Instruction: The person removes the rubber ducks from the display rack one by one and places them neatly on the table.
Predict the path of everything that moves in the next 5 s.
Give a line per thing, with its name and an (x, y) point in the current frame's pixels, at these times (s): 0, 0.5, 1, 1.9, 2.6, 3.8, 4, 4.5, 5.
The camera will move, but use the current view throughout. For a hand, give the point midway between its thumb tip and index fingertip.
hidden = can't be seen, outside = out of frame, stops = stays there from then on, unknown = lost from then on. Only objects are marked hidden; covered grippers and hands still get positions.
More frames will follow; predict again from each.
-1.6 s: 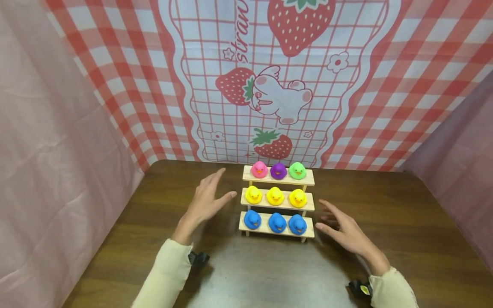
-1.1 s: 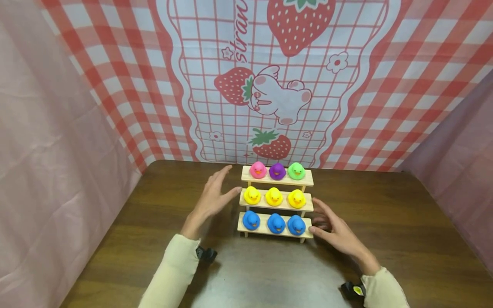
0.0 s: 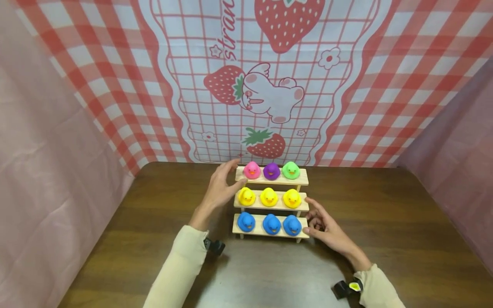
pink rubber duck: (252, 170) (252, 170) (252, 171) (250, 169) (233, 168) (223, 186) (223, 189) (225, 193) (225, 194)
left hand: (248, 171) (254, 171) (259, 170) (257, 168) (239, 167) (230, 185) (229, 188) (230, 191) (230, 193)

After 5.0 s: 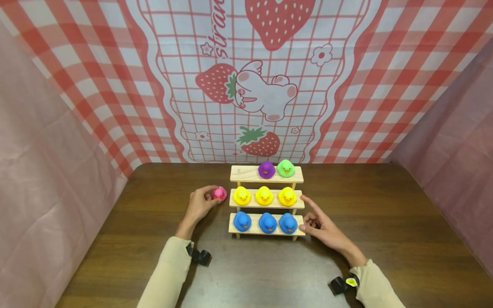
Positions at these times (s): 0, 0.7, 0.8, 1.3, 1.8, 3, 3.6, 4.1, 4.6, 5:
left hand: (225, 193) (222, 188) (222, 186) (232, 174) (245, 168) (267, 167) (271, 167) (272, 167) (271, 167) (267, 166)

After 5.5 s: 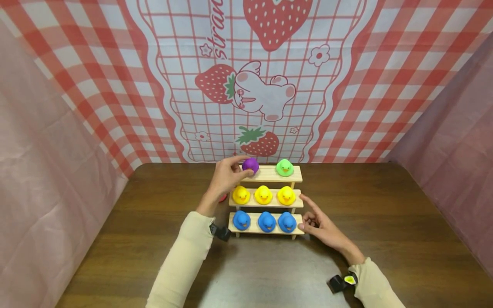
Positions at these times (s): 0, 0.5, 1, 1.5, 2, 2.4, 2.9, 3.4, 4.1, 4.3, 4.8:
purple rubber duck: (250, 166) (233, 166) (217, 168) (209, 176) (205, 183) (204, 187) (204, 191) stops
left hand: (256, 164) (239, 164) (223, 167) (215, 175) (211, 182) (210, 186) (210, 189) (210, 191) (210, 192) (210, 191) (212, 183)

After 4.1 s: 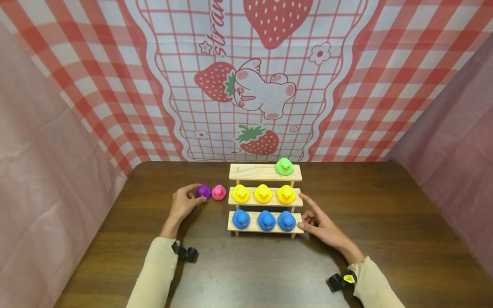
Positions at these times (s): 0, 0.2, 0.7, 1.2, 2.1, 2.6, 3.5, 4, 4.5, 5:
left hand: (209, 191) (209, 189) (212, 182) (226, 172) (256, 162) (274, 162) (288, 164) (290, 165) (291, 165) (287, 163)

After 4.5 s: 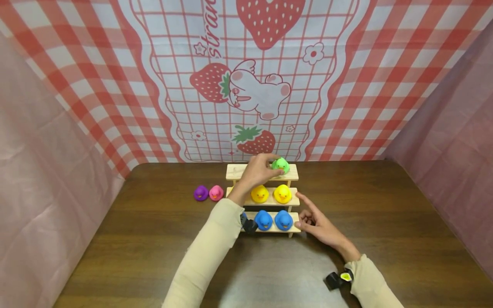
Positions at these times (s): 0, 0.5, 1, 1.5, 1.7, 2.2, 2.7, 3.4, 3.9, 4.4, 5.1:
green rubber duck: (281, 166) (276, 165) (263, 162) (247, 161) (242, 162) (228, 164) (210, 168) (191, 180) (186, 186) (185, 193) (187, 193)
left hand: (287, 165) (283, 163) (269, 159) (254, 158) (248, 160) (234, 163) (217, 167) (197, 179) (191, 185) (191, 190) (191, 192)

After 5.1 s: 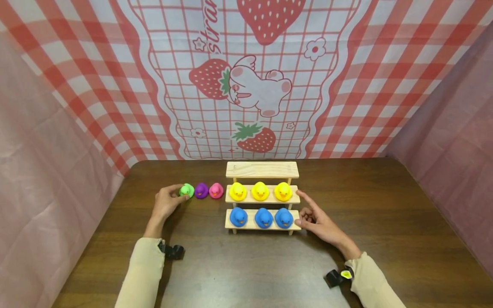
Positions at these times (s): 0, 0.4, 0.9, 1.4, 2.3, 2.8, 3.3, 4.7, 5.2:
yellow rubber duck: (237, 192) (237, 192) (237, 192) (237, 192) (237, 192) (237, 192) (238, 191) (222, 188) (214, 189)
left hand: (191, 190) (191, 189) (196, 182) (204, 179) (232, 184) (243, 188) (245, 189) (229, 188) (221, 189)

